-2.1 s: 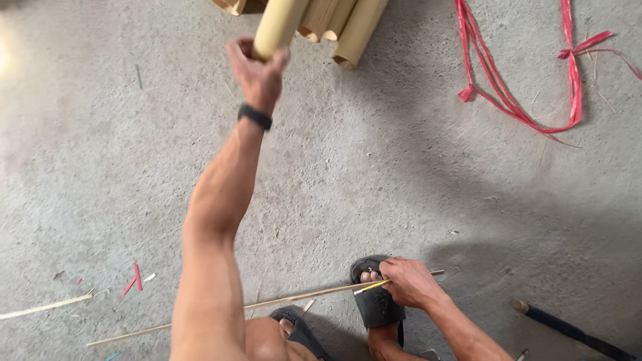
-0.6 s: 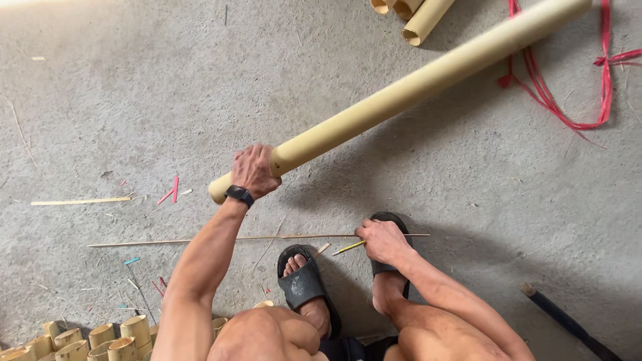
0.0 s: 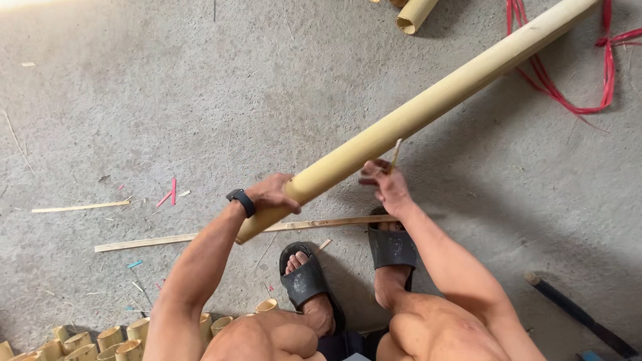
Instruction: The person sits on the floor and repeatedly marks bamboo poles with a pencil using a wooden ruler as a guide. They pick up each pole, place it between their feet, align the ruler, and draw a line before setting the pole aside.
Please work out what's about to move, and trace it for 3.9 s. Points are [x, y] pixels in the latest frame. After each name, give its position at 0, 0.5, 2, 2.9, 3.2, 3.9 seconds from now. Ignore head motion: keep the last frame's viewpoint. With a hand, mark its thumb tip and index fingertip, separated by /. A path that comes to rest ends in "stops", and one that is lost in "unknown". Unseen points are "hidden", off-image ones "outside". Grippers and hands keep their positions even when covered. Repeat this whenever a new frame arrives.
split bamboo pole half: [421, 110] [416, 111] [369, 108] [423, 155] [397, 167] [377, 162]
split bamboo pole half: [425, 118] [420, 120] [393, 132] [371, 85] stops
long thin wooden ruler strip: [259, 229] [259, 229] [259, 229] [290, 249] [384, 216] [381, 171]
yellow pencil: [395, 154] [308, 270] [291, 287] [331, 250] [357, 226] [426, 158]
left hand: [296, 211]/[297, 191] [321, 198]/[319, 180] [282, 178]/[289, 176] [243, 219]/[241, 200] [236, 221]/[220, 195] [199, 199]/[202, 198]
right hand: [364, 169]/[364, 170] [302, 252]/[293, 235] [298, 244]/[307, 242] [361, 238]/[354, 233] [387, 218]/[376, 215] [428, 167]/[423, 156]

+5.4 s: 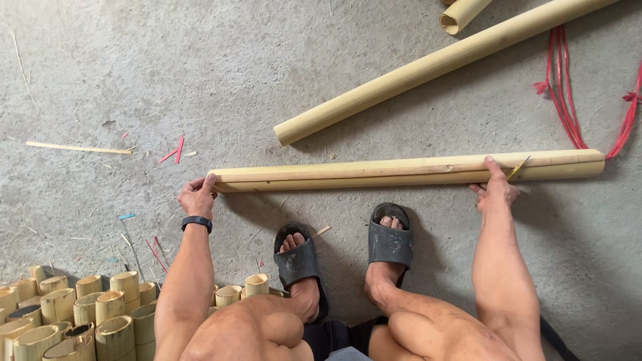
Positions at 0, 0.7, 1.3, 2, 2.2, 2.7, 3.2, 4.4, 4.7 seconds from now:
split bamboo pole half: [409, 176] [433, 175] [301, 201] [224, 206] [224, 206] [223, 204] [229, 203] [235, 195] [235, 193]
long thin wooden ruler strip: [409, 167] [435, 165] [304, 191] [225, 196] [225, 197] [225, 194] [237, 188] [243, 164] [243, 164]
yellow pencil: [517, 169] [542, 177] [406, 193] [411, 214] [407, 221] [407, 222] [446, 215] [416, 185] [414, 181]
left hand: [211, 175]/[206, 179] [213, 172]/[203, 175] [332, 192]/[341, 173] [262, 216]/[274, 195] [262, 216]/[275, 195] [265, 219]/[276, 195] [274, 216]/[280, 185] [327, 208]/[337, 185] [326, 206]/[336, 184]
right hand: [486, 159]/[488, 172] [512, 156]/[511, 158] [373, 191]/[372, 195] [385, 215]/[381, 210] [377, 218]/[384, 217] [379, 219]/[385, 219] [411, 195]/[413, 200] [387, 188]/[392, 189] [387, 186]/[393, 187]

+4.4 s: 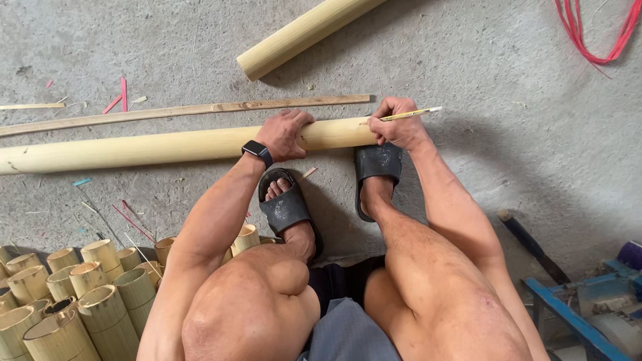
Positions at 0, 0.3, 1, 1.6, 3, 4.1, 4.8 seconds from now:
split bamboo pole half: [186, 146] [185, 145] [183, 142] [185, 145] [194, 152] [203, 149] [210, 150]
yellow pencil: [403, 115] [400, 110] [397, 111] [402, 117] [396, 112] [435, 125] [408, 98]
left hand: [302, 151]/[310, 122] [300, 148]/[309, 121] [296, 148]/[306, 119] [305, 157]/[303, 125] [307, 158]/[305, 127] [303, 150]/[301, 131] [297, 149]/[297, 140]
right hand: [369, 122]/[376, 123] [369, 119]/[377, 120] [367, 126]/[374, 127] [368, 122]/[376, 123] [363, 123]/[374, 125] [409, 93]/[398, 96] [368, 96]/[373, 92]

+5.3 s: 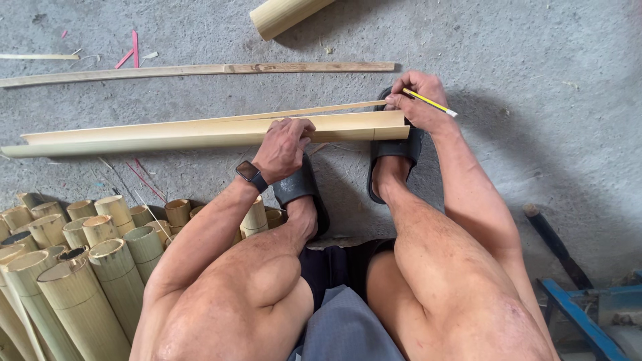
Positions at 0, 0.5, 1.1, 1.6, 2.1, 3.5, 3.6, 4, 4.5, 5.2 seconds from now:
split bamboo pole half: [209, 136] [204, 123] outside outside hidden hidden hidden hidden hidden hidden
split bamboo pole half: [291, 9] [291, 9] [291, 9] [291, 9] outside [364, 130] [343, 137] [333, 124] [338, 103] [67, 119]
long thin wooden ruler strip: [196, 69] [196, 69] [196, 69] [196, 69] [196, 69] [154, 82] [174, 84] [311, 77] outside [233, 22]
yellow pencil: [426, 101] [463, 119] [456, 125] [459, 143] [423, 146] [358, 65] [393, 64] [503, 84] [486, 116] [415, 105]
left hand: [306, 139]/[310, 127] [298, 120]/[301, 107] outside outside [335, 47]/outside [274, 133]/[275, 95] [280, 132]/[274, 96] [232, 122]/[184, 82] [292, 126]/[278, 97] [282, 93]/[274, 80]
right hand: [389, 97]/[394, 91] [411, 80]/[409, 94] [424, 91]/[411, 106] [420, 107]/[410, 120] [416, 144]/[397, 137] [390, 75]/[383, 67] [414, 75]/[407, 67] [489, 108]/[500, 84] [452, 100]/[461, 91] [416, 106]/[416, 84]

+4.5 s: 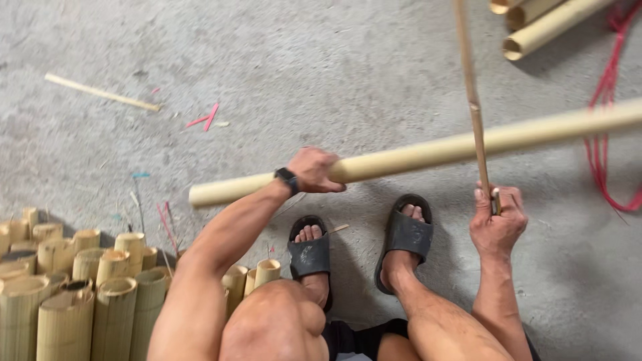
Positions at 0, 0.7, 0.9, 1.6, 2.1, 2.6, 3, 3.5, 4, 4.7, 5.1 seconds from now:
split bamboo pole half: [426, 154] [234, 122] [306, 171] [314, 166] [371, 188] [375, 195] [377, 196] [378, 195] [363, 198] [242, 171] [239, 173]
long thin wooden ruler strip: [471, 90] [352, 106] [323, 129] [305, 163] [358, 188] [361, 193] [360, 192] [362, 189] [372, 186] [270, 158] [255, 164]
yellow pencil: [498, 204] [445, 188] [411, 201] [417, 211] [401, 201] [399, 197] [398, 201] [394, 197] [385, 197] [411, 207] [454, 193]
left hand: [344, 186]/[337, 164] [342, 162]/[334, 153] [354, 188]/[350, 190] [270, 151]/[276, 129] [311, 171]/[320, 155] [209, 140]/[177, 139] [206, 138]/[180, 135] [203, 139]/[176, 138] [363, 196]/[371, 178] [237, 180]/[249, 159] [235, 180]/[248, 157]
right hand: [473, 188]/[479, 184] [445, 189]/[447, 174] [415, 205]/[413, 188] [413, 217]/[410, 203] [405, 206]/[401, 190] [393, 200]/[394, 191] [396, 203]/[394, 193] [395, 199]/[393, 190] [392, 200]/[390, 192] [409, 210]/[410, 197] [448, 180]/[417, 193]

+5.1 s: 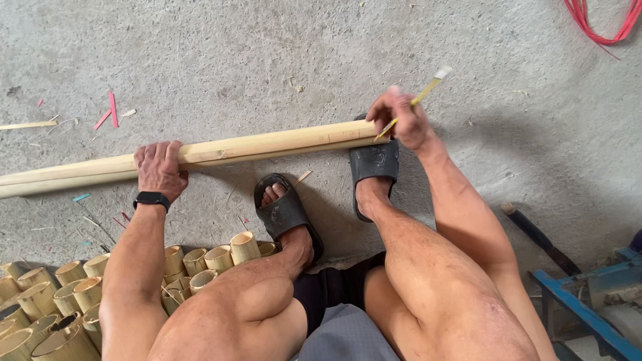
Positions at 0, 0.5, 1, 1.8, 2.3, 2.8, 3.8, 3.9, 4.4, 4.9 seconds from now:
long thin wooden ruler strip: [186, 152] [186, 153] [182, 152] [182, 127] stops
yellow pencil: [413, 103] [401, 112] [395, 105] [404, 116] [396, 117] [391, 113] [390, 108] stops
left hand: [182, 172]/[180, 144] [179, 171]/[177, 145] [180, 169]/[177, 143] [213, 125]/[208, 105] [301, 153]/[304, 129] [300, 153]/[304, 129] [306, 153]/[302, 125] stops
right hand: [399, 91]/[373, 117] [364, 122]/[370, 124] [363, 121]/[370, 119] [364, 121]/[369, 119] [360, 124]/[367, 124] stops

